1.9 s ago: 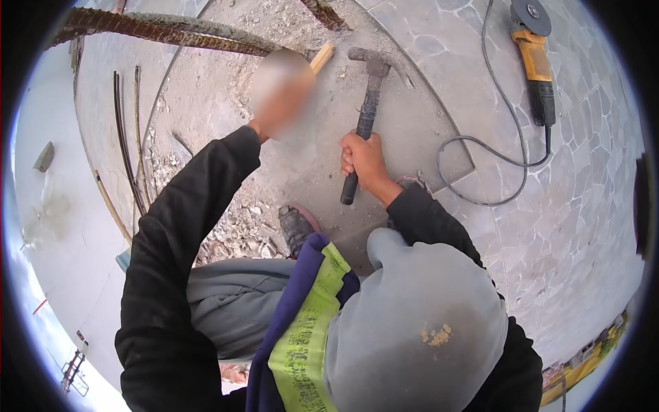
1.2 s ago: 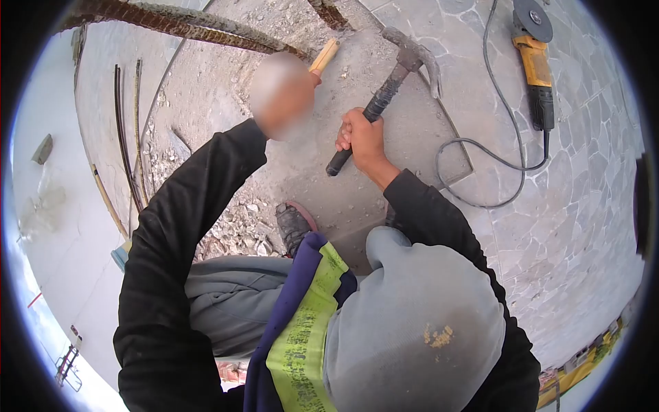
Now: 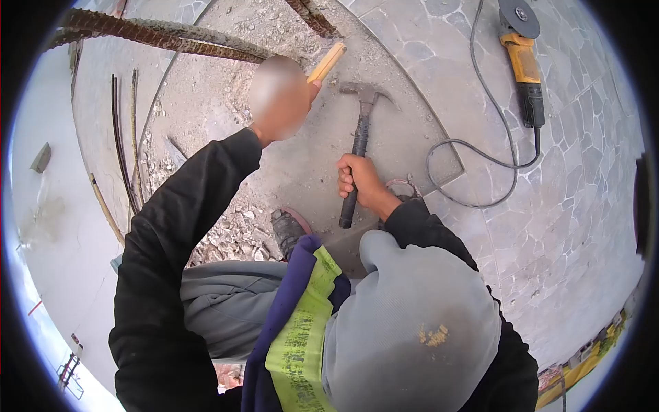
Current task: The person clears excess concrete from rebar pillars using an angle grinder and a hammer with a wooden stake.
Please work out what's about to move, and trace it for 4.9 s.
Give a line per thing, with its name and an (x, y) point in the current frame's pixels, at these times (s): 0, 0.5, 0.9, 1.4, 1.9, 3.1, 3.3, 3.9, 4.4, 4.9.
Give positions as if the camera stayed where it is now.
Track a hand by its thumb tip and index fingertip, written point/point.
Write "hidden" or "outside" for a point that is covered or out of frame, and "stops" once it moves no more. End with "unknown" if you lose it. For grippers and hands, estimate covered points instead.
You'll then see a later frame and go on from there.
claw hammer with black handle: (360, 139) (360, 137) (370, 128) (350, 133) (342, 122) (359, 140) (358, 140) (370, 122) (364, 119) (358, 115)
short wooden stake: (324, 66) (309, 77) (301, 82) (299, 77) (302, 76) (312, 121) (277, 113) (294, 93) (299, 84) (302, 82)
left hand: (316, 85)/(316, 97) (299, 97)/(292, 104) (292, 97)/(289, 99) (287, 90)/(286, 100) (294, 86)/(294, 102) (295, 123)/(290, 123) (270, 128)/(260, 127) (288, 103)/(285, 110) (300, 92)/(299, 111) (303, 89)/(306, 108)
right hand: (340, 163)/(349, 170) (340, 161)/(349, 167) (335, 154)/(340, 164) (322, 155)/(327, 165) (319, 142)/(328, 150) (340, 161)/(349, 168) (338, 162)/(348, 169) (341, 144)/(352, 155) (334, 139)/(344, 149) (334, 133)/(344, 142)

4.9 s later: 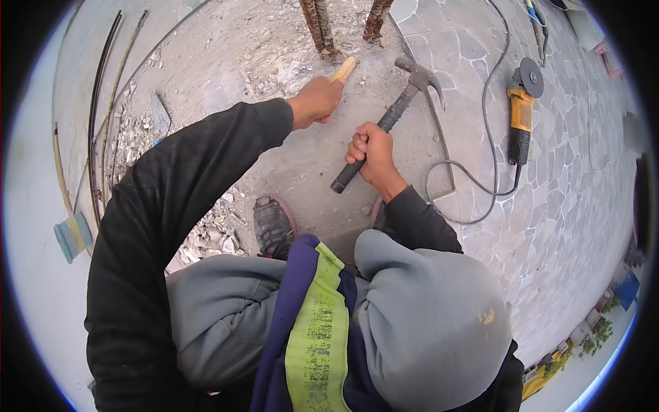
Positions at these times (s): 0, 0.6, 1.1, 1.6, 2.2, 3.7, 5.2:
claw hammer with black handle: (390, 118) (384, 156) (393, 143) (418, 106) (388, 117) (397, 149) (296, 141)
short wooden stake: (343, 72) (356, 107) (335, 78) (344, 70) (343, 69) (314, 82) (294, 57)
left hand: (343, 79)/(336, 98) (332, 108)/(320, 109) (332, 86)/(318, 92) (350, 79)/(342, 95) (350, 76)/(345, 92) (298, 88)/(289, 89) (276, 47)/(286, 40)
right hand: (362, 129)/(371, 139) (361, 173)/(372, 181) (367, 158)/(377, 171) (385, 110)/(393, 122) (366, 129)/(377, 136) (381, 168)/(391, 178) (343, 148)/(357, 138)

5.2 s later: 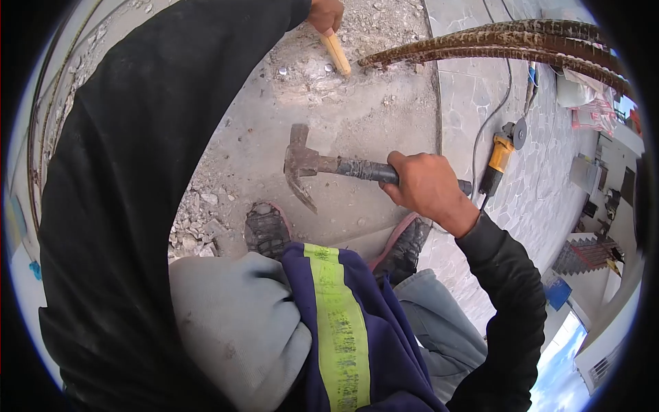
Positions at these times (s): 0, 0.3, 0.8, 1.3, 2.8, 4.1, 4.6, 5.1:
claw hammer with black handle: (369, 170) (381, 117) (400, 218) (466, 224) (482, 119) stops
short wooden stake: (336, 53) (345, 46) (331, 53) (323, 93) (466, 115) (472, 116) stops
yellow and black angle grinder: (500, 158) (500, 158) (500, 158) (500, 158) (504, 155) (464, 154) (401, 132) (398, 120)
left hand: (323, 34)/(330, 29) (329, 28)/(337, 22) (313, 40)/(312, 33) (297, 87)/(297, 79) (462, 132)/(448, 125) (473, 203)/(483, 205) (446, 184)/(455, 179) (389, 135)/(405, 124)
right hand: (393, 179)/(406, 171) (390, 134)/(399, 129) (416, 211)/(421, 207) (470, 230)/(479, 227) (508, 150)/(514, 153) (472, 198)/(482, 174) (421, 176)/(430, 149) (417, 163)/(428, 131)

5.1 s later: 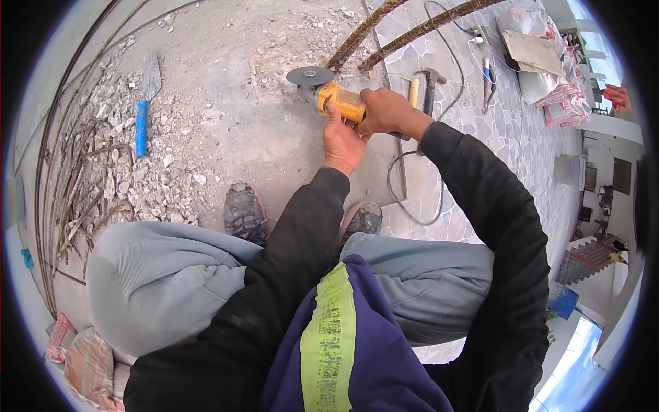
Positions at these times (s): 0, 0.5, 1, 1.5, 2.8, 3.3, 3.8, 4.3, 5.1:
yellow and black angle grinder: (349, 105) (343, 100) (343, 100) (341, 100) (353, 130) (341, 118) (341, 110) (340, 107) (346, 113)
left hand: (336, 106)/(351, 102) (350, 88)/(351, 90) (348, 89)/(351, 91) (346, 86)/(350, 89) (368, 123)/(365, 124) (354, 113)/(352, 115) (352, 109)/(348, 112) (351, 107)/(347, 111) (357, 111)/(354, 114)
right hand: (364, 129)/(372, 105) (358, 122)/(364, 101) (360, 121)/(363, 102) (358, 119)/(360, 104) (370, 163)/(366, 143) (347, 146)/(342, 141) (339, 136)/(336, 139) (337, 135)/(333, 137) (349, 141)/(343, 141)

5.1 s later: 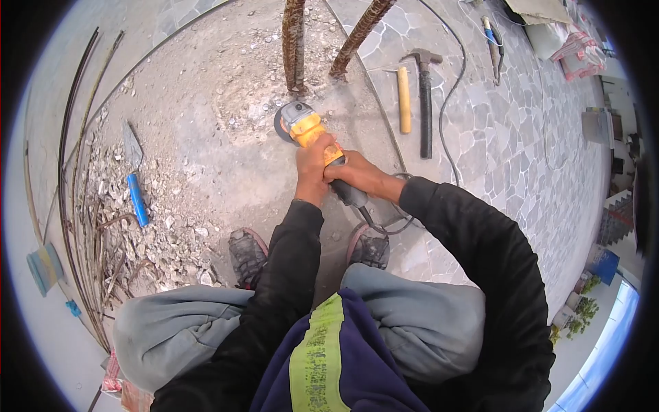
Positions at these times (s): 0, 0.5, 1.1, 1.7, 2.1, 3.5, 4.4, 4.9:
yellow and black angle grinder: (316, 143) (302, 137) (307, 138) (302, 136) (299, 135) (300, 134) (309, 137) (304, 135)
left hand: (330, 136)/(330, 137) (316, 132)/(316, 135) (322, 135)/(320, 134) (319, 134)/(317, 133) (314, 134)/(314, 134) (313, 133)/(313, 133) (324, 136)/(324, 136) (318, 133)/(318, 134)
right hand: (326, 176)/(324, 173) (306, 170)/(303, 167) (313, 172)/(312, 168) (308, 169)/(306, 164) (302, 170)/(302, 163) (303, 170)/(304, 167) (314, 172)/(312, 168) (309, 169)/(307, 167)

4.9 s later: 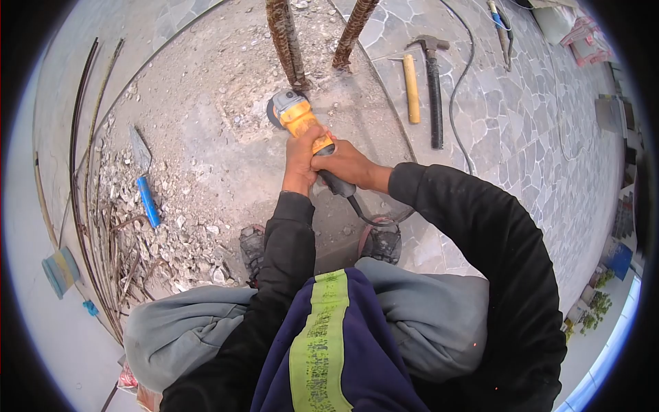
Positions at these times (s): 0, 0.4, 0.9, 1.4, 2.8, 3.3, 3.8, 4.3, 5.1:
right hand: (314, 165)/(312, 163) (317, 165)/(315, 161) (316, 164)/(315, 160) (312, 163)/(311, 158) (320, 164)/(320, 159) (314, 162)/(315, 156) (316, 162)/(316, 157) (323, 163)/(322, 156) (328, 161)/(327, 155)

